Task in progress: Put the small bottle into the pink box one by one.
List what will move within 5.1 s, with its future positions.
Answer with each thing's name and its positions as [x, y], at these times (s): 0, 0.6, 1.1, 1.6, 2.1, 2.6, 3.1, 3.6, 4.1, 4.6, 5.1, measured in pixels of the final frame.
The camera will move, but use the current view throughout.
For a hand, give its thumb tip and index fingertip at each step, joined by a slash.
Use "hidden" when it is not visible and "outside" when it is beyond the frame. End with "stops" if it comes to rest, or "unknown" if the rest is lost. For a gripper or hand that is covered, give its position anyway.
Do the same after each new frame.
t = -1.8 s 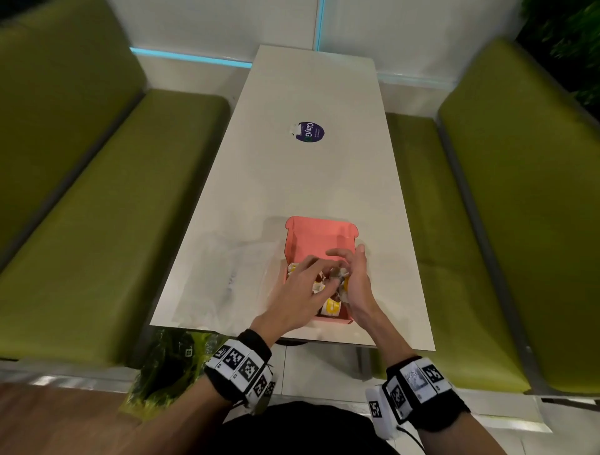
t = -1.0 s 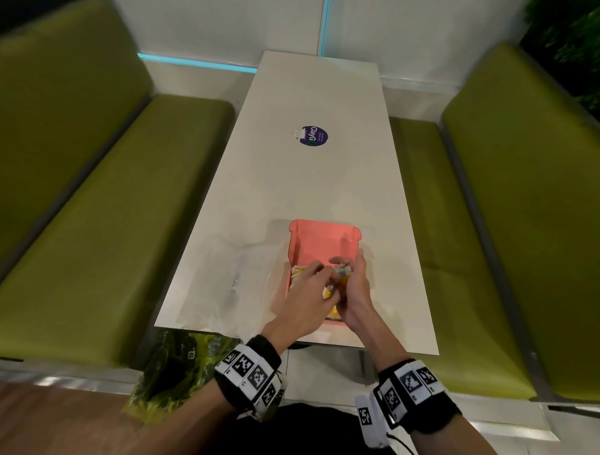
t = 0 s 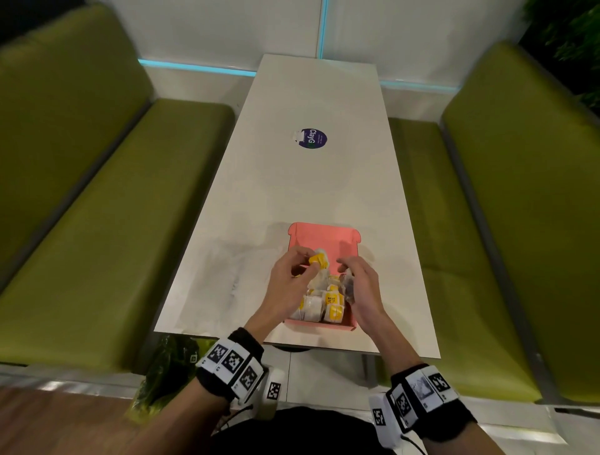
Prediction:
small white packet with yellow label: [319, 261] [327, 269] [318, 283] [315, 263] [317, 263] [316, 271] [344, 297] [353, 301] [354, 304] [349, 306] hidden
left hand: [317, 263]/[318, 259] [316, 272]/[309, 261] [299, 257]/[298, 258] [312, 258]/[313, 259] [314, 259]/[315, 261] [313, 274]/[312, 270] [329, 306]/[330, 296] [339, 320]/[339, 308] [347, 322]/[342, 311] [344, 321]/[344, 303] [349, 280]/[355, 265]
right hand: [346, 258]/[335, 262] [341, 256]/[334, 253] [300, 281]/[307, 268] [316, 273]/[308, 271] [325, 265]/[318, 265] [324, 272]/[325, 271] [346, 289]/[345, 291] [355, 295]/[359, 296] [354, 298]/[361, 301] [350, 294]/[364, 300] [368, 253]/[339, 273]

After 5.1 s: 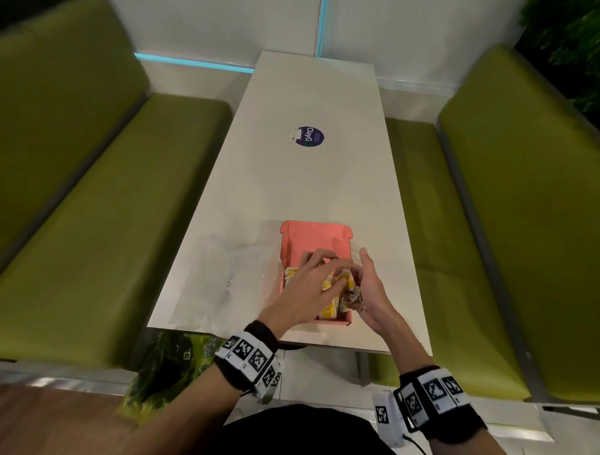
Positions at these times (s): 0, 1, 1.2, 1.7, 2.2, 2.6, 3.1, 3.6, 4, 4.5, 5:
small white packet with yellow label: [347, 281] [311, 260] [309, 262] [301, 263] [302, 257] [301, 253] [314, 264] [320, 273] [335, 293] [346, 306] [341, 307]
left hand: [344, 277]/[350, 262] [312, 255]/[311, 246] [306, 266]/[305, 256] [294, 266]/[301, 265] [297, 261]/[300, 259] [299, 257]/[303, 254] [312, 264]/[304, 263] [323, 279]/[324, 281] [324, 301]/[321, 287] [326, 313]/[329, 304] [335, 325]/[340, 318]
right hand: [362, 251]/[333, 270] [318, 264]/[311, 266] [317, 265]/[309, 271] [309, 279]/[307, 282] [308, 277]/[301, 276] [303, 284]/[295, 269] [325, 255]/[319, 252] [323, 265]/[322, 271] [337, 285]/[338, 290] [352, 308]/[351, 312] [345, 307]/[340, 308]

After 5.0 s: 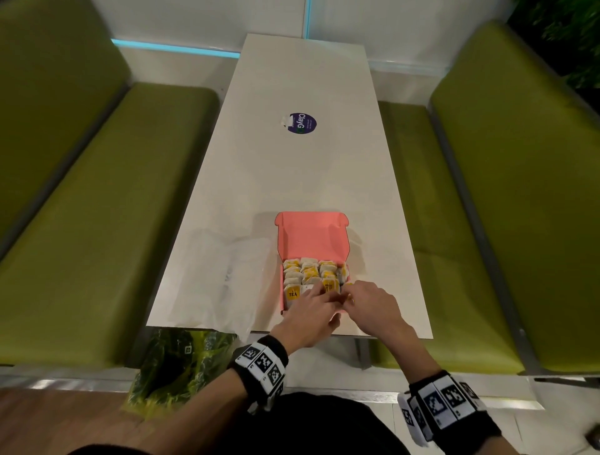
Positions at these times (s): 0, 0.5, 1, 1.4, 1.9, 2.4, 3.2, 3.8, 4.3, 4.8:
small white packet with yellow label: hidden hidden [337, 274] [325, 262] [320, 254] [330, 253] [332, 251] [334, 242] [337, 246] [342, 239]
left hand: [337, 314]/[341, 307] [337, 302]/[339, 293] [340, 267]/[339, 263] [322, 255]/[324, 249] [319, 253]/[319, 249] [318, 253]/[315, 256] [319, 258]/[316, 239] [316, 250]/[322, 253] [328, 265]/[329, 258] [315, 252]/[319, 245]
right hand: [346, 296]/[341, 297] [356, 258]/[341, 267] [357, 242]/[334, 235] [345, 247]/[334, 246] [326, 255]/[321, 253] [335, 247]/[335, 246] [339, 244]/[332, 242] [332, 251]/[329, 253] [335, 248]/[330, 248] [342, 247]/[336, 243]

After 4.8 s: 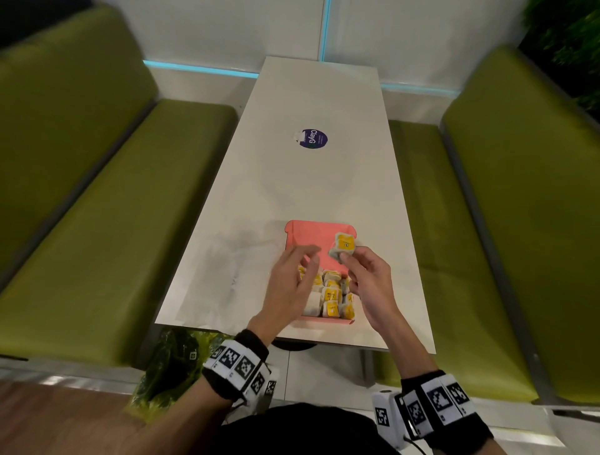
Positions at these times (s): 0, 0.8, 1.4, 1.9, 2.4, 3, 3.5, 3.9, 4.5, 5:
small white packet with yellow label: [343, 246] [334, 262] [332, 276] [349, 290] [344, 302] [346, 311] stops
small white packet with yellow label: hidden hidden hidden hidden hidden [352, 281] [329, 275] [324, 271] [318, 259] [315, 263]
left hand: [317, 257]/[322, 251] [331, 255]/[333, 261] [333, 281]/[333, 275] [340, 301]/[344, 289] [332, 299]/[335, 291] [343, 279]/[344, 276] [321, 268]/[324, 267] [316, 260]/[314, 257] [318, 257]/[314, 251] [308, 265]/[312, 267]
right hand: [343, 254]/[339, 250] [339, 257]/[337, 256] [333, 271]/[333, 273] [351, 286]/[354, 285] [343, 285]/[345, 287] [376, 242]/[350, 237] [331, 282]/[329, 271] [329, 282]/[325, 274] [324, 268]/[322, 264] [327, 267]/[325, 268]

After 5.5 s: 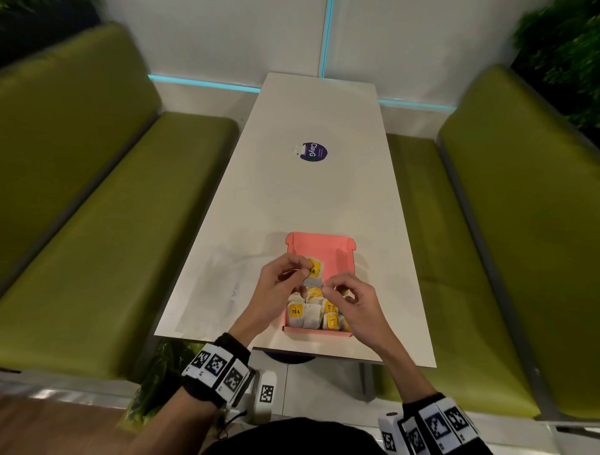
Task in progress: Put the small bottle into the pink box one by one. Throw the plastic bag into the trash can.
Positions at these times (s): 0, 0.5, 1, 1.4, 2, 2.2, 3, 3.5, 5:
pink cardboard box: [319, 283] [319, 283] [319, 283] [319, 283] [319, 283] [319, 283] [323, 283] [321, 281] [314, 215]
small white packet with yellow label: [314, 272] [315, 266] [318, 272] [317, 279] [307, 311] stops
left hand: [304, 272]/[309, 271] [305, 268]/[310, 266] [315, 271]/[312, 264] [317, 285]/[319, 283] [303, 321]/[302, 314] [304, 317]/[305, 299] [298, 322]/[292, 293] [300, 323]/[288, 295] unknown
right hand: [325, 289]/[323, 291] [314, 299]/[307, 283] [323, 269]/[323, 262] [324, 272]/[323, 273] [313, 308]/[307, 310] [313, 303]/[307, 307] [330, 319]/[333, 299] [337, 331]/[352, 307] unknown

